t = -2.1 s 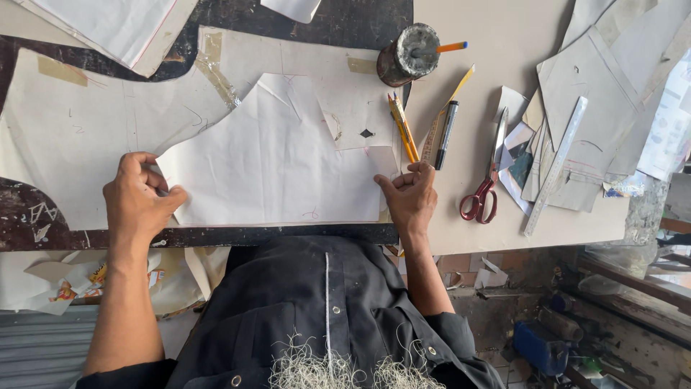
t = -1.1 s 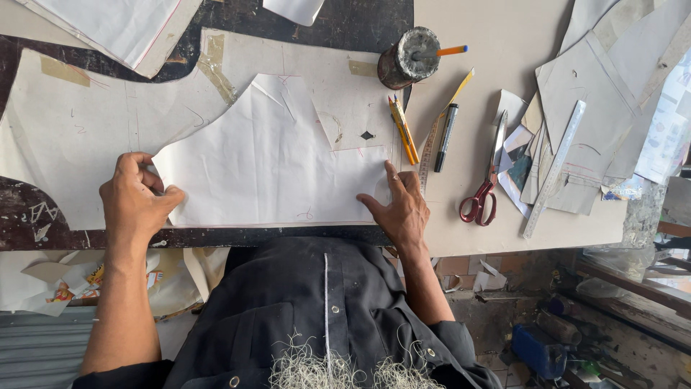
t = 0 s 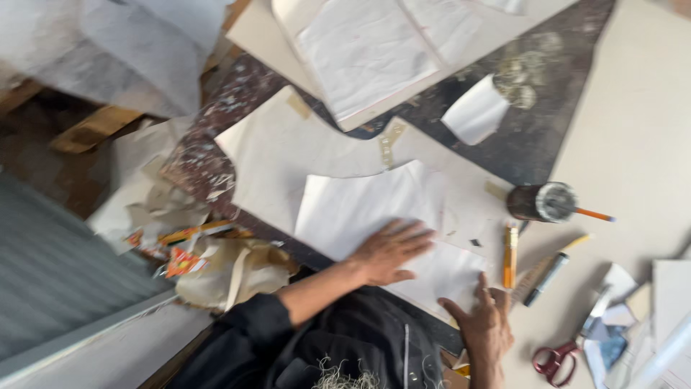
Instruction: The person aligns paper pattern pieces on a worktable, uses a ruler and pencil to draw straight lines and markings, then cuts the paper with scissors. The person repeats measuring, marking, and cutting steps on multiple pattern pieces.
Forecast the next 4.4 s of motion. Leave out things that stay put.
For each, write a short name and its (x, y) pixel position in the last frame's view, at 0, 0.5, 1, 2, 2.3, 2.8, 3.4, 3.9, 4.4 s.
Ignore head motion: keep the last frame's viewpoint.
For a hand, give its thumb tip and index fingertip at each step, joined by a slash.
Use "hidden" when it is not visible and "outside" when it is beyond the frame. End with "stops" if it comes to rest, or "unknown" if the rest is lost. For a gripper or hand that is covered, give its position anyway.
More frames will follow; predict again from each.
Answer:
steel ruler: (667, 351) (667, 351) (667, 351) (667, 351) (667, 351) (667, 351) (639, 352) (491, 302) (458, 227)
black and grey marker: (546, 279) (546, 279) (546, 279) (546, 279) (538, 260) (499, 280) outside (487, 376) (467, 283)
left hand: (418, 275)/(431, 236) (349, 217)/(355, 178) (425, 207)/(432, 167) (447, 228)/(446, 185) (451, 240)/(452, 196) (451, 232)/(461, 198) (416, 185)/(392, 192) (411, 195)/(413, 181) (437, 236)/(442, 186)
right hand: (438, 303)/(485, 274) (444, 286)/(479, 268) (417, 280)/(449, 252) (541, 301)/(550, 296) (545, 274)/(570, 260) (508, 285)/(525, 278) outside (474, 373)/(480, 366) (459, 281)/(476, 272)

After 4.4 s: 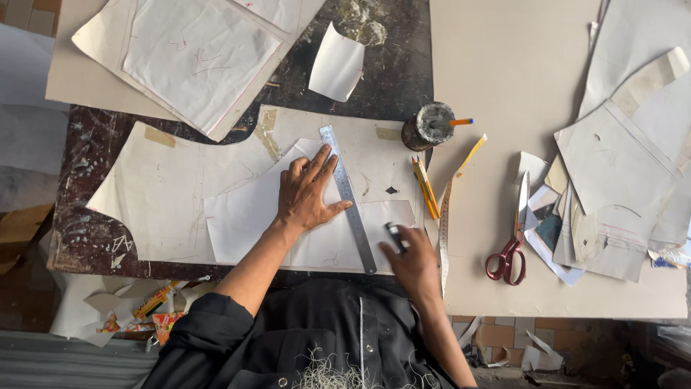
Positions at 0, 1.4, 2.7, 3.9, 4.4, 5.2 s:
black and grey marker: (397, 238) (502, 223) stops
bunch of yellow pencils: (425, 188) (435, 191) (383, 194) (366, 199) (378, 236) (434, 210)
yellow and white measuring tape: (445, 216) (447, 198) hidden hidden hidden hidden
left hand: (350, 209)/(333, 159) (356, 207)/(333, 160) (356, 206)/(335, 159) (355, 204)/(337, 155) (349, 200)/(339, 166) (332, 215)/(337, 209)
right hand: (382, 244)/(397, 227) (441, 210)/(449, 209) (391, 204)/(394, 196) (372, 207)/(369, 199) (370, 251)/(391, 235) (425, 210)/(431, 208)

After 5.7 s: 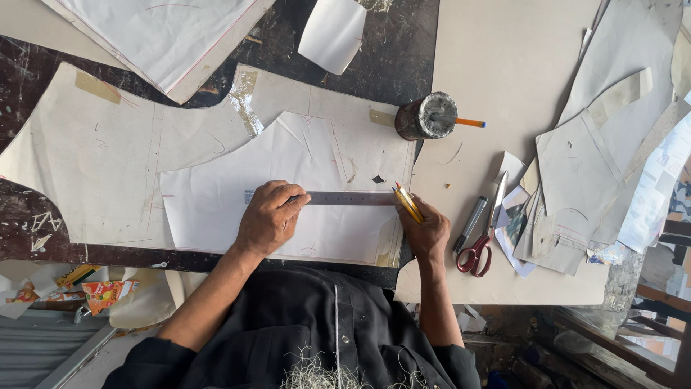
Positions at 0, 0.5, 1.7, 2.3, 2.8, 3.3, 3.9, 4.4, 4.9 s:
bunch of yellow pencils: (409, 204) (410, 200) (411, 200) (409, 200) (409, 197) (404, 193) (367, 184) (395, 182) (404, 206)
left hand: (300, 205)/(308, 199) (301, 204)/(309, 197) (303, 205)/(309, 198) (303, 205)/(308, 198) (302, 203)/(307, 196) (309, 209)/(343, 186) (303, 211)/(349, 187) (301, 207)/(352, 184) (293, 208)/(304, 189)
right hand: (400, 205)/(410, 192) (401, 202)/(412, 191) (402, 201)/(412, 189) (401, 201)/(411, 190) (402, 199)/(410, 186) (396, 198)/(405, 184) (367, 189)/(366, 178) (399, 185)/(398, 177) (393, 214)/(408, 203)

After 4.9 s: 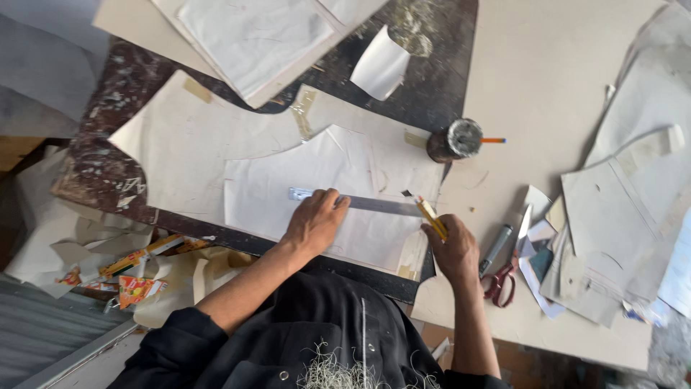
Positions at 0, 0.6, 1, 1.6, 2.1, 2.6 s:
white paper pattern piece: (318, 200) (318, 200) (318, 200) (217, 175) outside (217, 54)
large taped cardboard pattern: (265, 162) (265, 162) (247, 152) (125, 147) (160, 76) (224, 120)
steel ruler: (360, 203) (341, 200) (384, 230) (410, 227) (423, 198) (400, 176)
bunch of yellow pencils: (433, 218) (388, 205) (422, 268) (434, 269) (427, 240) (418, 205)
left hand: (333, 213)/(345, 198) (253, 145)/(246, 117) (268, 153)/(266, 95) (158, 121)/(147, 105) (84, 61)/(69, 47) (204, 138)/(207, 132)
right hand: (423, 225)/(437, 217) (393, 218)/(399, 205) (414, 279)/(425, 276) (420, 276)/(427, 281) (408, 251)/(412, 255) (401, 214)/(422, 197)

